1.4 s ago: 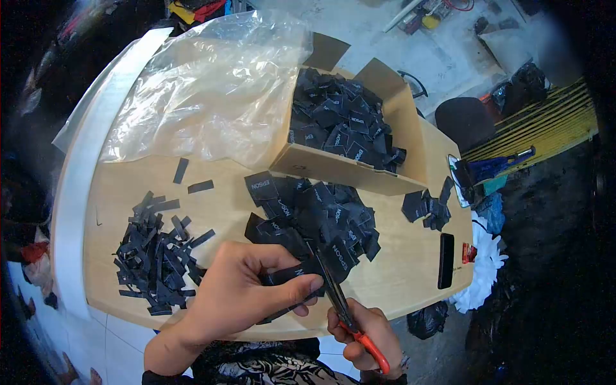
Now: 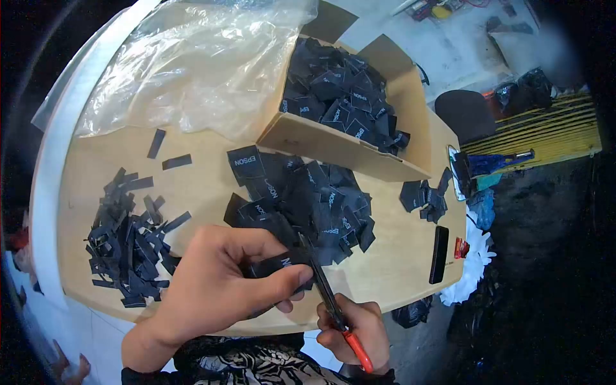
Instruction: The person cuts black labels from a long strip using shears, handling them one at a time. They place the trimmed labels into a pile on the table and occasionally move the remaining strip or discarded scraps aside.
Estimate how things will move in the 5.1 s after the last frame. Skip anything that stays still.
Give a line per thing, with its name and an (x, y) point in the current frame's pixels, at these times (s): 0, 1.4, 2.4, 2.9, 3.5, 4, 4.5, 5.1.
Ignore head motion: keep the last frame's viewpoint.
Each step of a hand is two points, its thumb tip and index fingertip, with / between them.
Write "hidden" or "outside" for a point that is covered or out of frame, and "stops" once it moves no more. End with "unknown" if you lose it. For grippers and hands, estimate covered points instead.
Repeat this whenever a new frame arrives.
orange-handled shears: (339, 321) (379, 322) (334, 331) (332, 337) (331, 330) (334, 334) (333, 326) (335, 325)
black EPSON label strip: (281, 265) (289, 280) (270, 281) (266, 279) (265, 278) (269, 283) stops
left hand: (305, 274)/(295, 279) (301, 294)/(299, 292) (299, 291)/(291, 300) (298, 292)/(291, 299) (294, 294)/(286, 296) (298, 300)/(288, 304) (302, 303)/(289, 309) (302, 303)/(288, 307)
right hand: (305, 341)/(326, 320) (352, 351)/(359, 321) (299, 363)/(315, 323) outside/(314, 322) (317, 377)/(319, 328) (321, 379)/(325, 334) (304, 360)/(322, 327) (304, 350)/(320, 323)

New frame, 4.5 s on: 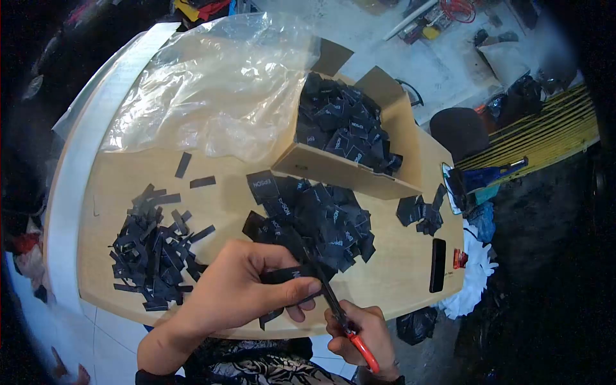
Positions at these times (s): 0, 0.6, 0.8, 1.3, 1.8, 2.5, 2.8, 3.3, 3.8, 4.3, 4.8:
orange-handled shears: (342, 320) (343, 319) (343, 318) (385, 296) (392, 299) (339, 355) (362, 348) (383, 293) (376, 284) (352, 344) (337, 338)
black EPSON label strip: (291, 275) (292, 273) (291, 273) (321, 302) (313, 307) (259, 299) (306, 329) (328, 306) (315, 295) (310, 283) (302, 291)
left hand: (317, 288)/(307, 294) (317, 289)/(306, 294) (317, 286)/(308, 291) (330, 313)/(339, 286) (308, 326)/(305, 327) (270, 308)/(268, 308) (308, 336)/(299, 328) (316, 309)/(314, 304) (309, 298)/(305, 303) (310, 287)/(305, 293) (312, 296)/(308, 298)
right hand: (317, 348)/(331, 323) (317, 340)/(330, 319) (317, 336)/(330, 318) (358, 318)/(360, 298) (352, 307)/(369, 295) (306, 378)/(325, 350) (319, 356)/(344, 336) (350, 308)/(360, 293) (343, 296)/(354, 286) (339, 352)/(339, 345) (326, 369)/(319, 335)

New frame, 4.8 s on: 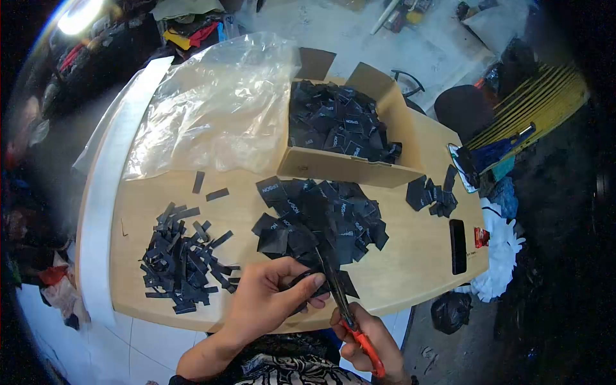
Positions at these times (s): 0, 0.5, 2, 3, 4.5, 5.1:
orange-handled shears: (349, 321) (344, 321) (343, 317) (343, 307) (408, 265) (401, 235)
black EPSON label strip: (310, 276) (306, 275) (304, 271) (304, 267) (331, 269) (335, 275)
left hand: (319, 279)/(317, 283) (313, 277)/(307, 281) (309, 273)/(304, 276) (313, 267)/(309, 271) (332, 283)/(335, 249) (331, 282)/(333, 275)
right hand: (338, 350)/(336, 321) (342, 350)/(330, 322) (331, 336)/(337, 323) (334, 318)/(338, 323) (387, 282)/(383, 278) (365, 262)/(374, 238)

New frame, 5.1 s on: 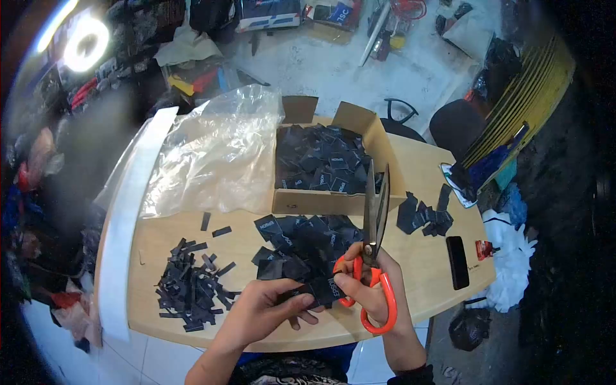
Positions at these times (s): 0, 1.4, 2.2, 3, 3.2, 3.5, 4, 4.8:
orange-handled shears: (370, 254) (380, 273) (340, 326) (327, 322) (327, 320) (329, 320) (333, 322) (336, 308)
black EPSON label strip: (314, 292) (295, 277) (285, 278) (276, 278) (276, 277) (276, 276) (278, 276) (286, 259)
left hand: (310, 298)/(316, 293) (295, 283)/(300, 284) (294, 283)/(295, 285) (286, 285)/(288, 283) (286, 283)/(289, 282) (287, 283)/(290, 282) (290, 281)/(291, 282) (300, 262)/(301, 265)
right hand: (338, 280)/(346, 259) (350, 291)/(363, 273) (338, 314)/(326, 323) (312, 353)/(323, 328) (313, 347)/(325, 329) (313, 346)/(327, 330) (313, 337)/(329, 333) (314, 317)/(329, 311)

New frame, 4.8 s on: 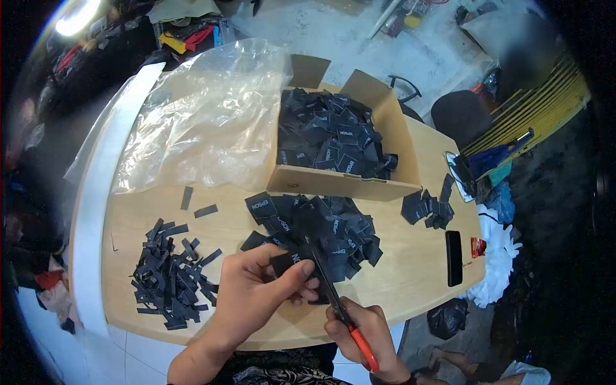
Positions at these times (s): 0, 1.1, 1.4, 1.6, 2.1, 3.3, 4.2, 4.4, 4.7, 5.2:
orange-handled shears: (343, 314) (443, 311) (440, 321) (438, 321) (453, 316) (491, 297) (449, 282) (453, 273) (499, 235) (473, 267)
long black EPSON label strip: (412, 207) (412, 207) (419, 195) (415, 194) (472, 181) (403, 323) (358, 311) (358, 305) (364, 284) (342, 267)
left hand: (309, 267)/(309, 269) (431, 246)/(422, 236) (425, 214)/(416, 205) (419, 208)/(414, 203) (483, 193)/(478, 187) (411, 340)/(409, 321) (358, 328)/(355, 323) (351, 324)/(342, 313) (326, 328)/(321, 321) (286, 286)/(283, 261)
right hand: (319, 326)/(333, 316) (460, 312)/(426, 321) (453, 323)/(425, 327) (450, 324)/(424, 328) (463, 320)/(437, 324) (457, 342)/(468, 306) (409, 331)/(416, 287) (409, 310)/(423, 273) (462, 259)/(473, 224) (445, 284)/(456, 259)

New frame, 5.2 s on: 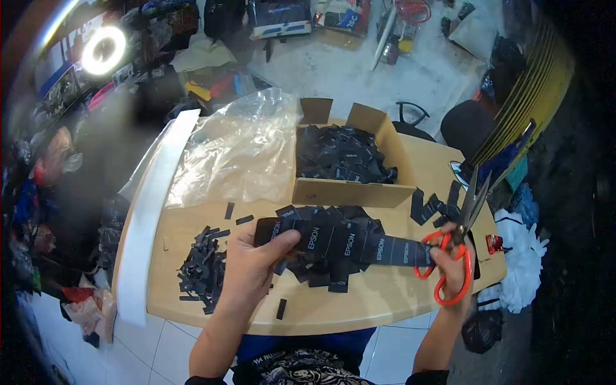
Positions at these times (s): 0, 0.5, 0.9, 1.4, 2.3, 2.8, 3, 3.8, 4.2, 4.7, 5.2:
orange-handled shears: (459, 234) (420, 286) (412, 256) (429, 231) (523, 253) (527, 258) (529, 260) (482, 249) (432, 248) (401, 245) (364, 329)
long black EPSON label strip: (346, 244) (343, 250) (344, 288) (353, 250) (435, 264) (447, 280) (447, 272) (410, 299) (363, 279) (338, 275) (326, 268)
narrow black scrap: (281, 309) (281, 309) (281, 309) (281, 309) (275, 278) (266, 285) (262, 287) (248, 297) stops
left hand: (299, 237)/(298, 225) (331, 243)/(339, 232) (347, 287)/(353, 248) (338, 264)/(340, 242) (266, 300)/(270, 283) (274, 271)/(267, 254) (292, 271)/(284, 253) (408, 298)/(407, 283) (371, 286)/(372, 283) (341, 276)/(338, 285) (335, 270)/(332, 279)
right hand: (436, 252)/(443, 230) (389, 309)/(401, 288) (366, 282)/(383, 251) (386, 243)/(404, 220) (508, 256)/(513, 234) (511, 262)/(516, 240) (511, 263)/(518, 242) (431, 278)/(448, 245) (393, 271)/(405, 244) (372, 264)/(382, 248) (370, 335)/(358, 332)

